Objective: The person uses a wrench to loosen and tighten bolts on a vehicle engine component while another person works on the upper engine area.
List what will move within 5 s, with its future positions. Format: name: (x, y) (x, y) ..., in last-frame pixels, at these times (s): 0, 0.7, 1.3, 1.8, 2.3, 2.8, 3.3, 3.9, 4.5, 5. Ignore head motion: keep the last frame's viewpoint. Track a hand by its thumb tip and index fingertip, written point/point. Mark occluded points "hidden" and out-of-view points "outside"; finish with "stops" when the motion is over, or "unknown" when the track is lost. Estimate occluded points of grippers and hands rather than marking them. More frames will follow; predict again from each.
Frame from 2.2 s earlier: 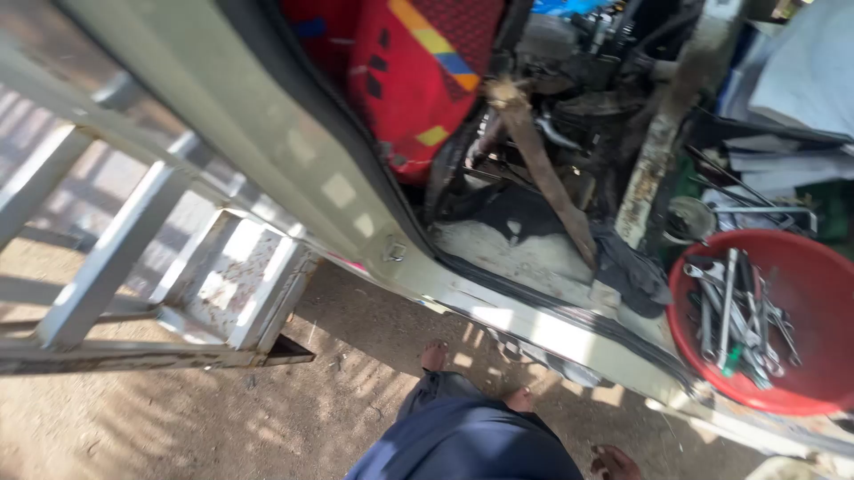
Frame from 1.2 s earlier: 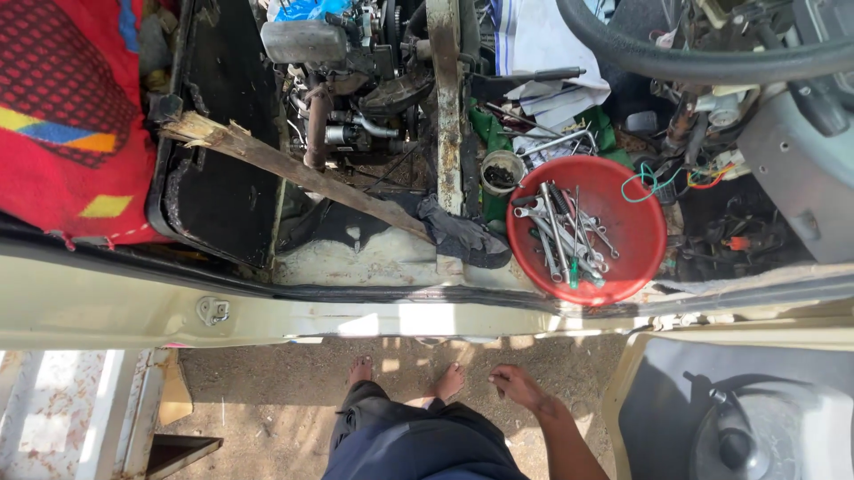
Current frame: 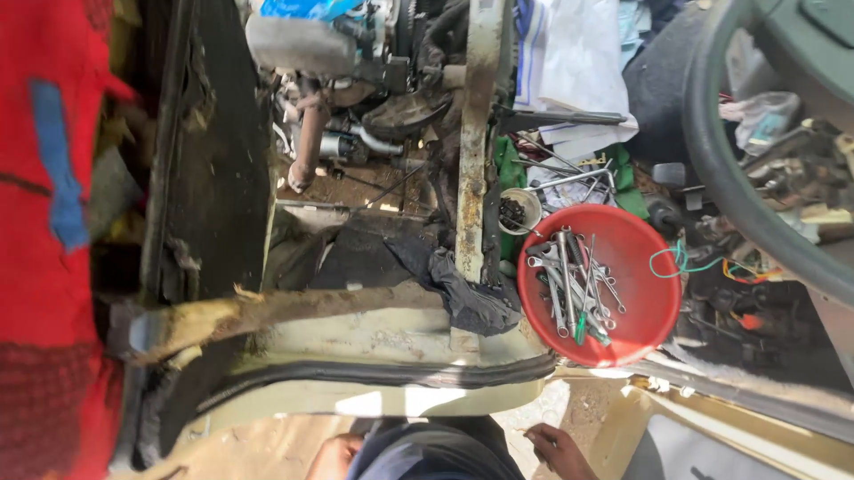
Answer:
short combination spanner: hidden hidden hidden (388, 141) (390, 116) (411, 91) (399, 89) (409, 83) (402, 101) (399, 99)
long L-shaped socket wrench: hidden (647, 396) (443, 162) (407, 132) (398, 137) (378, 164) (376, 165) (386, 172) (388, 172) (378, 174)
left hand: (379, 459)/(378, 451) (355, 340)/(357, 334) (388, 172)/(402, 174) (376, 152)/(371, 143) (365, 147)/(365, 141) (378, 122)/(374, 113) (396, 120)/(393, 117) (382, 131)/(383, 126) (392, 122)/(393, 118) (400, 124)/(394, 117)
right hand: (523, 430)/(518, 434) (630, 404)/(613, 375) (490, 176)/(498, 199) (419, 113)/(417, 104) (413, 103)/(406, 91) (396, 91)/(393, 86) (385, 100)/(383, 96) (408, 84)/(407, 87) (407, 103)/(402, 96) (408, 103)/(403, 98)

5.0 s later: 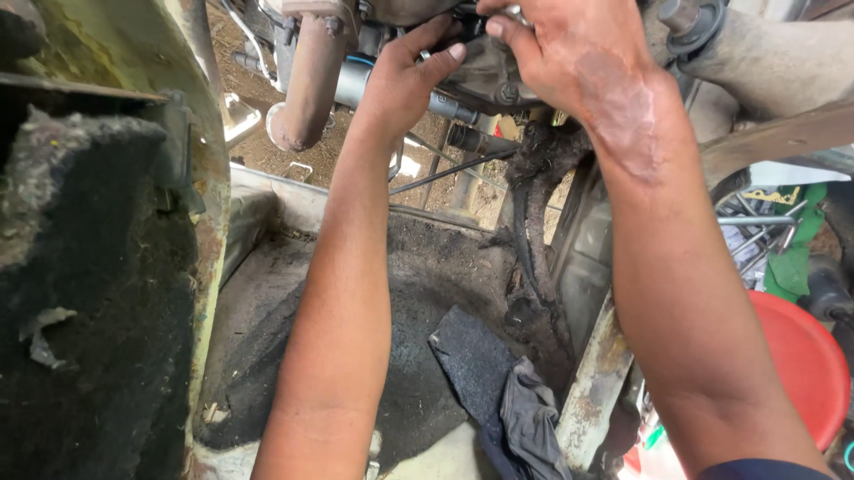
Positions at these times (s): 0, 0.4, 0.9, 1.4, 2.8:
short combination spanner: (483, 11) outside (498, 1) outside outside
long L-shaped socket wrench: (398, 153) (408, 149) (417, 150) (422, 32) (470, 132)
left hand: (462, 53)/(447, 20) (461, 48)/(446, 7) (461, 51)/(449, 7) (458, 8)/(442, 1) (491, 50)/outside
right hand: (505, 28)/(495, 10) outside outside/(539, 23) outside/(528, 6) outside

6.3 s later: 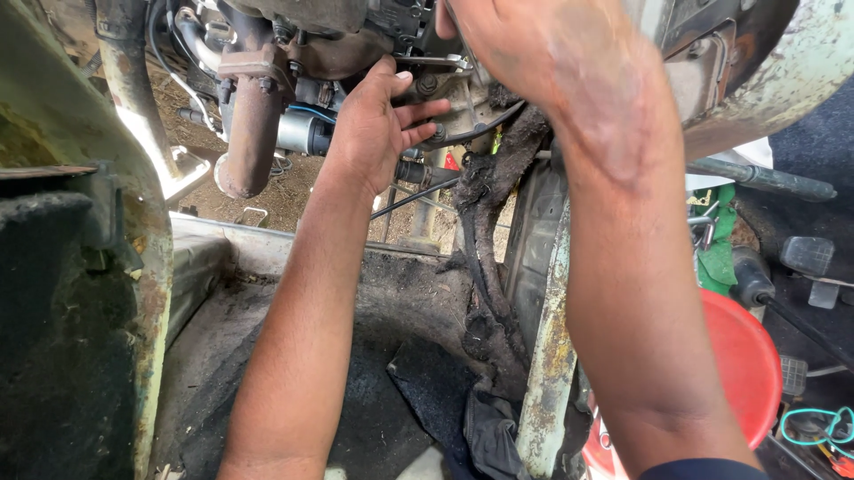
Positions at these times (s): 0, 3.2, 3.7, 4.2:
short combination spanner: (430, 61) (432, 66) (427, 68) (439, 79)
left hand: (402, 77)/(410, 55) (404, 83)/(411, 60) (394, 85)/(405, 66) (400, 91)/(399, 70)

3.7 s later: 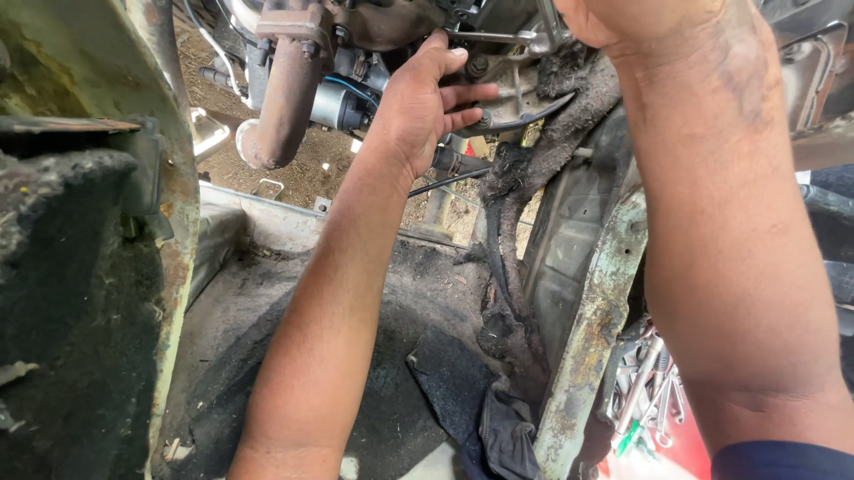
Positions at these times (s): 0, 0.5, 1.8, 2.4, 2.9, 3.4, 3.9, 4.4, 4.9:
short combination spanner: (494, 37) (504, 52) (504, 52) (472, 61) (495, 50) (501, 44) (497, 61) (493, 47) (495, 58)
long L-shaped socket wrench: hidden hidden (468, 211) (447, 181) hidden hidden hidden (496, 191) (493, 186)
left hand: (456, 53)/(467, 33) (462, 61)/(459, 37) (464, 56)/(463, 33) (449, 78)/(442, 63) (458, 77)/(455, 94) (461, 79)/(454, 86) (478, 83)/(475, 59) (476, 66)/(449, 22) (475, 72)/(447, 29)

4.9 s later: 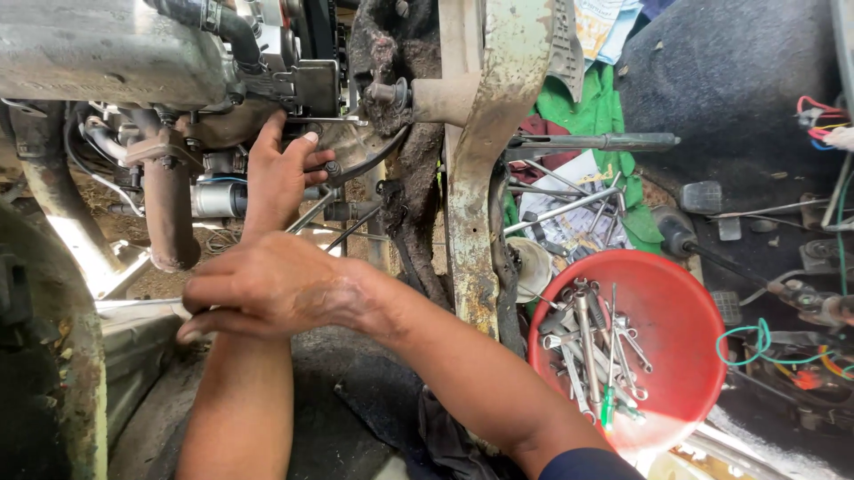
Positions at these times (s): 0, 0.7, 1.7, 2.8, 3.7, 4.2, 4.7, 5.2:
short combination spanner: (327, 121) (329, 119) (319, 117) (315, 125) (321, 136) (321, 122) (311, 114) (315, 124)
long L-shaped socket wrench: (310, 215) (641, 330) (663, 119) hidden (649, 197) (678, 193) (356, 183) (348, 215)
left hand: (310, 136)/(284, 111) (309, 139)/(282, 113) (301, 137)/(269, 113) (296, 142)/(268, 118) (303, 151)/(278, 127) (298, 135)/(272, 107) (288, 132)/(261, 107) (274, 135)/(267, 116)
right hand: (190, 346)/(206, 310) (541, 366)/(536, 352) (704, 158)/(714, 157) outside (433, 166)/(439, 165) (473, 149)/(486, 151) (390, 186)/(439, 180) (333, 126)/(357, 105)

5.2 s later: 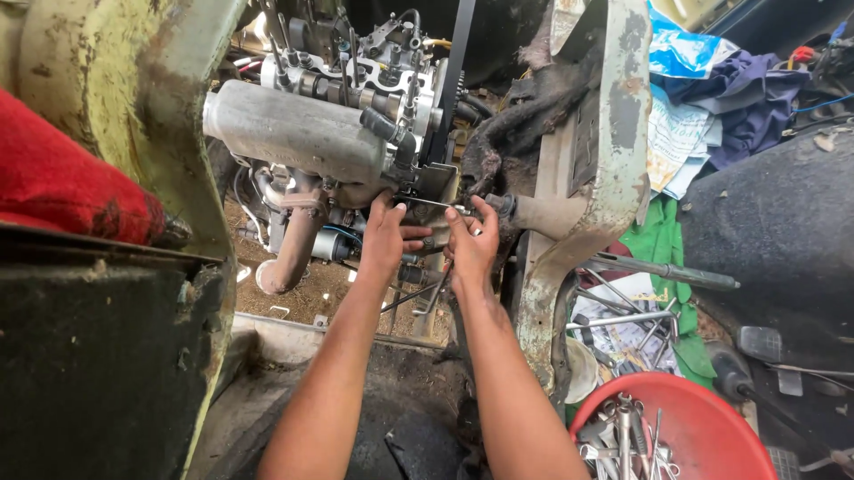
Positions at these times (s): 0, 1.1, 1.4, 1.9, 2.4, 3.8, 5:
short combination spanner: (432, 204) (415, 192) (414, 192) (414, 190) (410, 192) hidden hidden
long L-shaped socket wrench: (442, 280) hidden hidden hidden hidden (442, 204) hidden
left hand: (400, 206)/(393, 189) (387, 191)/(387, 179) (387, 189)/(385, 176) (386, 193)/(405, 182) (388, 202)/(388, 185) (397, 197)/(396, 189) (394, 197)/(398, 180)
right hand: (450, 211)/(469, 196) (420, 196)/(419, 187) (419, 197)/(418, 188) (418, 193)/(418, 186) (414, 192)/(416, 188) (521, 191)/(500, 193) (336, 170)/(351, 182)

